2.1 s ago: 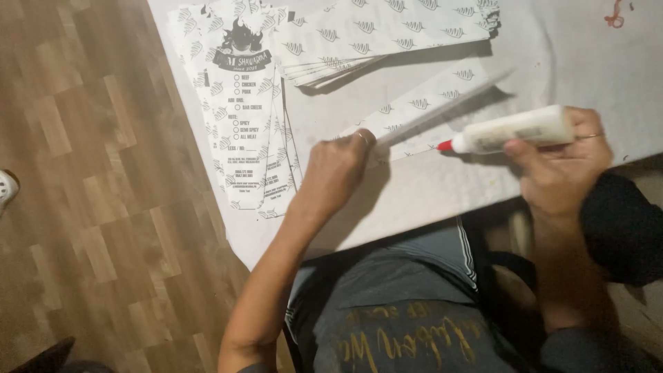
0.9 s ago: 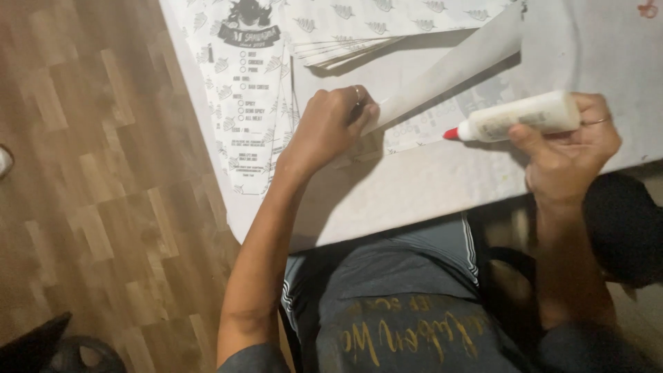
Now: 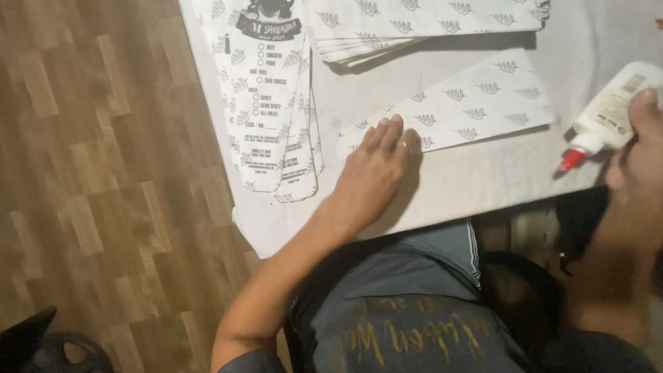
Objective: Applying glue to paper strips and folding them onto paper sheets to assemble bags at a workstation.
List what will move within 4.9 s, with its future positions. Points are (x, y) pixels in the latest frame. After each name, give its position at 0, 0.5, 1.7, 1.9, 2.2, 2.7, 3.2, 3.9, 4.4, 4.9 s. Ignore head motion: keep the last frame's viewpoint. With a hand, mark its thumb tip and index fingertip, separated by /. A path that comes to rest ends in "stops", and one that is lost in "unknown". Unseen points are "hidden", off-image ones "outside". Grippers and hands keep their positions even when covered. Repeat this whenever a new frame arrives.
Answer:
white glue bottle with red tip: (615, 110) outside outside outside outside outside (582, 187) outside (406, 159) outside
printed white paper bag: (454, 109) (457, 105) (268, 80) (259, 48) (273, 71) stops
printed white paper bag: (430, 16) (430, 16) (450, 93) (450, 105) (452, 124) (452, 124) (474, 126) (481, 122) (468, 108) (468, 132)
left hand: (383, 155)/(407, 133) (422, 175)/(428, 137) (231, 122)/(215, 117) (258, 107)/(236, 94) (371, 144)/(377, 123) (391, 162)/(407, 151) (394, 128)/(391, 133) (388, 127)/(388, 134) (387, 106)/(383, 126) (399, 183)/(400, 161)
right hand: (640, 93)/(634, 85) (425, 192)/(438, 129) (481, 113)/(466, 101) (535, 138)/(543, 110) outside outside (604, 192)/outside outside (439, 172)/(464, 160) outside

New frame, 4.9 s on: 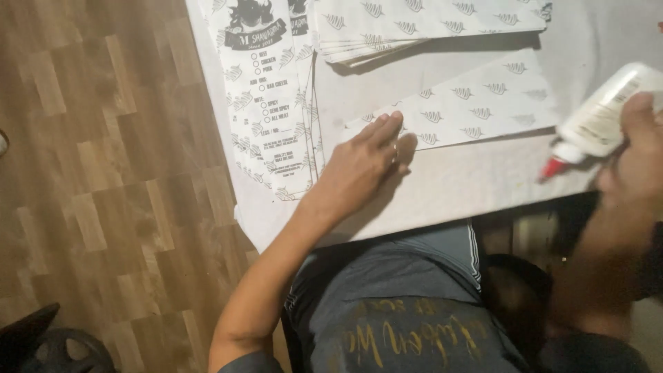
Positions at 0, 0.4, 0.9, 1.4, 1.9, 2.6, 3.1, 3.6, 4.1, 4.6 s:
white glue bottle with red tip: (607, 116) (639, 122) (639, 122) (639, 122) (639, 122) (637, 131) (532, 130) (635, 110) (555, 121) (412, 147)
printed white paper bag: (461, 107) (456, 110) (459, 107) (453, 180) (272, 79) (278, 88) stops
printed white paper bag: (433, 18) (433, 18) (433, 18) (445, 8) (452, 112) (463, 113) (472, 104) (472, 105) (472, 97) (459, 82)
left hand: (405, 163)/(401, 144) (406, 174)/(415, 140) (424, 202)/(415, 144) (378, 215)/(381, 192) (258, 135)/(257, 131) (391, 144)/(404, 127) (388, 128)/(384, 134) (386, 126)/(383, 131) (389, 127)/(383, 129) (383, 115)/(381, 116)
right hand: (632, 98)/(624, 91) (518, 138)/(514, 106) (540, 145)/(579, 106) (460, 49)/(458, 10) (515, 137)/(518, 116) (660, 128)/outside (520, 137)/(559, 120) (625, 108)/outside (548, 120)/(586, 108) (404, 163)/(434, 132)

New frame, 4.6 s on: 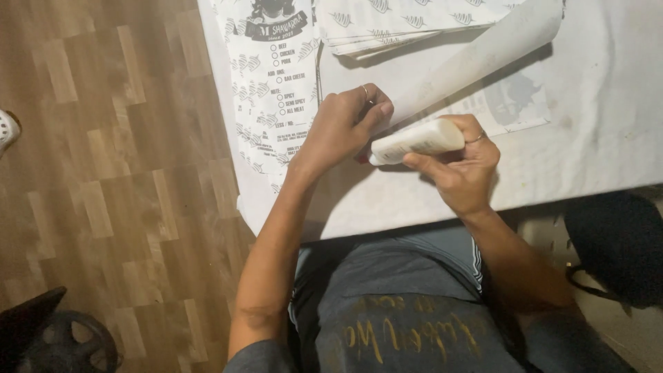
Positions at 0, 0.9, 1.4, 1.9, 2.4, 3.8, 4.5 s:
white glue bottle with red tip: (416, 142) outside stops
printed white paper bag: (466, 78) (459, 110) (461, 109) (461, 112) (462, 106) (469, 147) (248, 67)
printed white paper bag: (430, 15) (430, 15) (430, 15) (430, 15) (430, 15) outside (466, 101)
left hand: (388, 109)/(386, 110) (402, 160)/(404, 151) (402, 159)/(405, 152) (403, 158)/(403, 154) (427, 172)/(428, 145) (457, 218)/(461, 145) (247, 89)/(206, 59)
right hand: (408, 158)/(439, 128) (507, 128)/(508, 124) (511, 122)/(510, 125) (514, 122)/(511, 127) (477, 176)/(503, 124) (469, 44)/outside (571, 109)/(573, 104)

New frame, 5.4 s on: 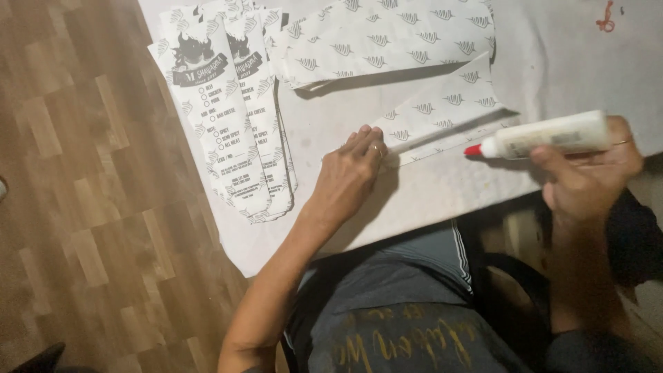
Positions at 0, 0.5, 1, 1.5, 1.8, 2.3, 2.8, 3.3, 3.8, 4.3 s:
white glue bottle with red tip: (544, 138) (549, 118) (573, 113) (425, 155) (388, 160) (582, 115) (588, 118) stops
printed white paper bag: (435, 116) (433, 114) (433, 114) (432, 101) (431, 100) (430, 119) (426, 122) (446, 194) (436, 227) (434, 229)
left hand: (371, 152)/(377, 151) (368, 144)/(365, 147) (371, 142)/(365, 143) (367, 123)/(362, 132) (367, 126)/(364, 128) (409, 199)/(403, 150) (415, 201)/(409, 154) (383, 222)/(386, 224) (388, 225)/(381, 218) (386, 222)/(376, 221)
right hand: (536, 142)/(572, 125) (535, 124)/(582, 106) (554, 116)/(605, 101) (421, 164)/(447, 140) (391, 171)/(413, 141) (589, 102)/(618, 76) (473, 147)/(489, 103) (497, 212)/(488, 173) (493, 187)/(498, 185) (489, 186)/(490, 181)

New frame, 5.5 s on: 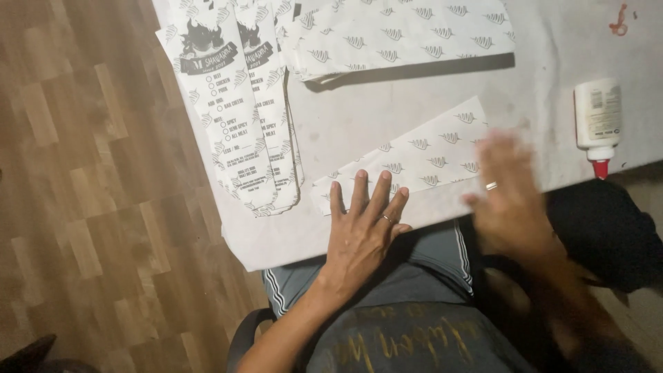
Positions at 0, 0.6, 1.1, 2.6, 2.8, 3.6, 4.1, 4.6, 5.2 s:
white glue bottle with red tip: (598, 120) (598, 120) (598, 120) (604, 117) (610, 119) (498, 135) (608, 117) (524, 130) (433, 142)
printed white paper bag: (414, 161) (423, 157) (415, 157) (238, 108) stops
printed white paper bag: (406, 33) (406, 33) (406, 33) (406, 33) (406, 33) (448, 112) (447, 113) (444, 106) (451, 98)
left hand: (407, 224)/(404, 187) (442, 169)/(439, 136) (377, 213)/(330, 176) (361, 151)/(358, 121) (387, 160)/(389, 135) (375, 140)/(374, 139) (375, 139)/(375, 136) (374, 134)/(368, 138) (375, 141)/(372, 133)
right hand: (459, 203)/(478, 147) (455, 144)/(468, 92) (459, 144)/(479, 90) (584, 117)/(618, 96) (595, 114)/(622, 100) (487, 143)/(516, 126) (594, 118)/(651, 106) (517, 129)/(546, 121) (433, 148)/(455, 130)

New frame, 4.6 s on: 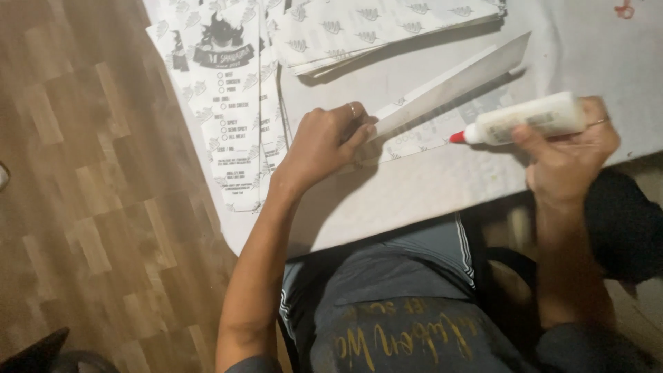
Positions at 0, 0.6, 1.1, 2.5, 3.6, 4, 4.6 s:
white glue bottle with red tip: (523, 121) (427, 136) (608, 98) (617, 108) (610, 109) (508, 134) (618, 122)
printed white paper bag: (440, 98) (448, 90) (442, 110) (403, 163) (226, 110) stops
printed white paper bag: (388, 23) (388, 23) (388, 23) (400, 25) (438, 108) (451, 103) (450, 100)
left hand: (370, 128)/(363, 132) (370, 135)/(367, 128) (390, 184)/(397, 150) (362, 194)/(361, 160) (377, 149)/(386, 134) (370, 127)/(372, 134) (370, 122)/(369, 128)
right hand: (517, 121)/(547, 112) (430, 142)/(452, 122) (606, 98)/(637, 74) (459, 48)/(430, 39) (633, 102)/(651, 82) (498, 142)/(525, 119) (619, 121)/(649, 114)

